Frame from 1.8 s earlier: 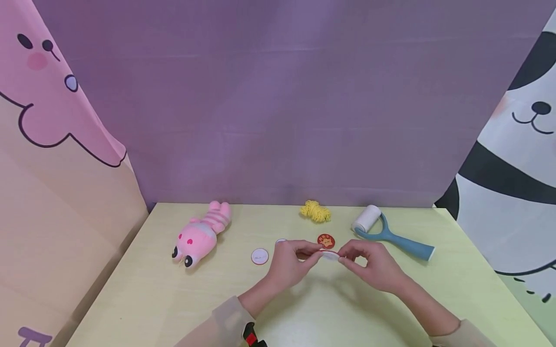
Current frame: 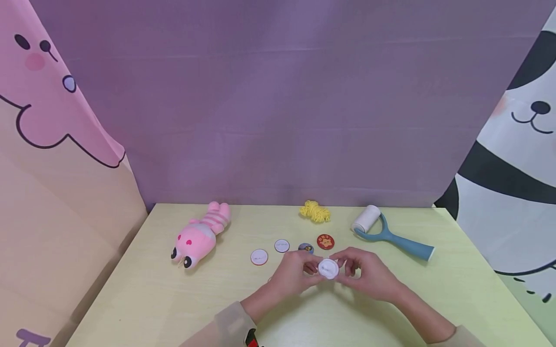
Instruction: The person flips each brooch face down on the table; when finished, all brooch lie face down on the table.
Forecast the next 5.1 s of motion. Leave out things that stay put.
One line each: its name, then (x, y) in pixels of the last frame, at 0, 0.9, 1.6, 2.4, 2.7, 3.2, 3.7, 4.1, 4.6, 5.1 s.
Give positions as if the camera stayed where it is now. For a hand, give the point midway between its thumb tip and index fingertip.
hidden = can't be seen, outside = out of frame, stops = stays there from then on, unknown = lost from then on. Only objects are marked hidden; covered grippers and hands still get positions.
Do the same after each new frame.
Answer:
large red-rimmed round brooch: (328, 269) (328, 281) stops
blue round brooch: (306, 249) (306, 249) (306, 249) (306, 249) (306, 250) (307, 252) (308, 249) (311, 244) (314, 239) (316, 238)
left hand: (334, 266) (335, 281) (335, 283) (314, 247) (316, 247) (315, 249) (316, 246) (317, 241) (319, 236) (319, 233)
right hand: (339, 267) (339, 279) (339, 282) (335, 250) (325, 248) (321, 251) (324, 249) (326, 245) (328, 242) (330, 239)

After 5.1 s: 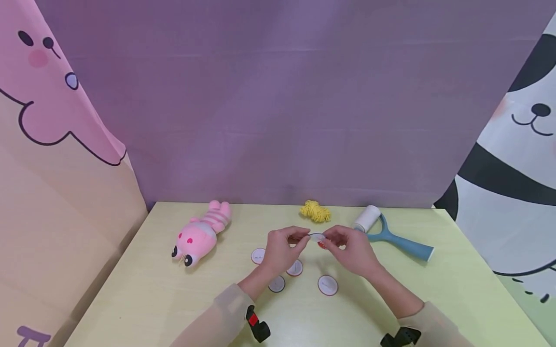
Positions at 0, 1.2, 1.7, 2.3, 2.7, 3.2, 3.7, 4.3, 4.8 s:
blue round brooch: (317, 237) (316, 245) (316, 251) (316, 258) stops
left hand: (319, 232) (323, 243) (323, 249) (323, 256) (323, 258) (323, 260) (330, 240) stops
right hand: (331, 238) (329, 242) (328, 250) (327, 257) (328, 259) (327, 259) (339, 238) stops

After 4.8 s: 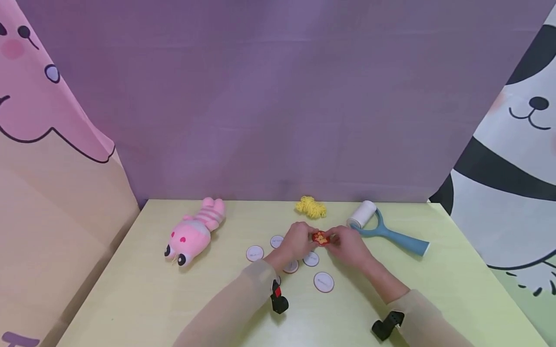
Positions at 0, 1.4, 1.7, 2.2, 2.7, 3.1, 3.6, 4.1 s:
red round brooch with gold star: (321, 238) (333, 225) (333, 228) (334, 233) (333, 236) (333, 242) (332, 250) (332, 252)
left hand: (328, 235) (336, 219) (335, 221) (339, 230) (338, 234) (338, 240) (339, 247) (338, 250)
right hand: (334, 238) (348, 228) (349, 225) (348, 226) (345, 235) (344, 243) (344, 250) (342, 252)

